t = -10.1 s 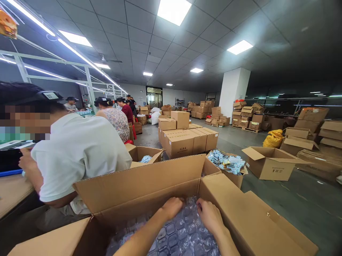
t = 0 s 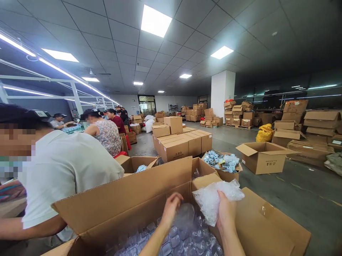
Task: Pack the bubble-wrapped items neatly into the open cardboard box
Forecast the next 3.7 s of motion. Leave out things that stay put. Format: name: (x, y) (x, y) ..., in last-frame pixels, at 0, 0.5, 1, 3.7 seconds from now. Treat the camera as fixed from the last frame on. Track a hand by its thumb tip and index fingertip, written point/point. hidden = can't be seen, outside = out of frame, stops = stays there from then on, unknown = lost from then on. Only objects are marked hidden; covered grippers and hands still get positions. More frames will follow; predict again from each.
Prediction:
bunch of crumpled clear plastic wrap: (215, 198) (214, 198) (213, 197) (196, 210)
thin clear plastic sheet: (183, 218) (175, 220) (167, 222) (149, 235)
right hand: (218, 189)/(220, 187) (216, 189)/(218, 186) (216, 189)/(217, 186) (200, 210)/(194, 208)

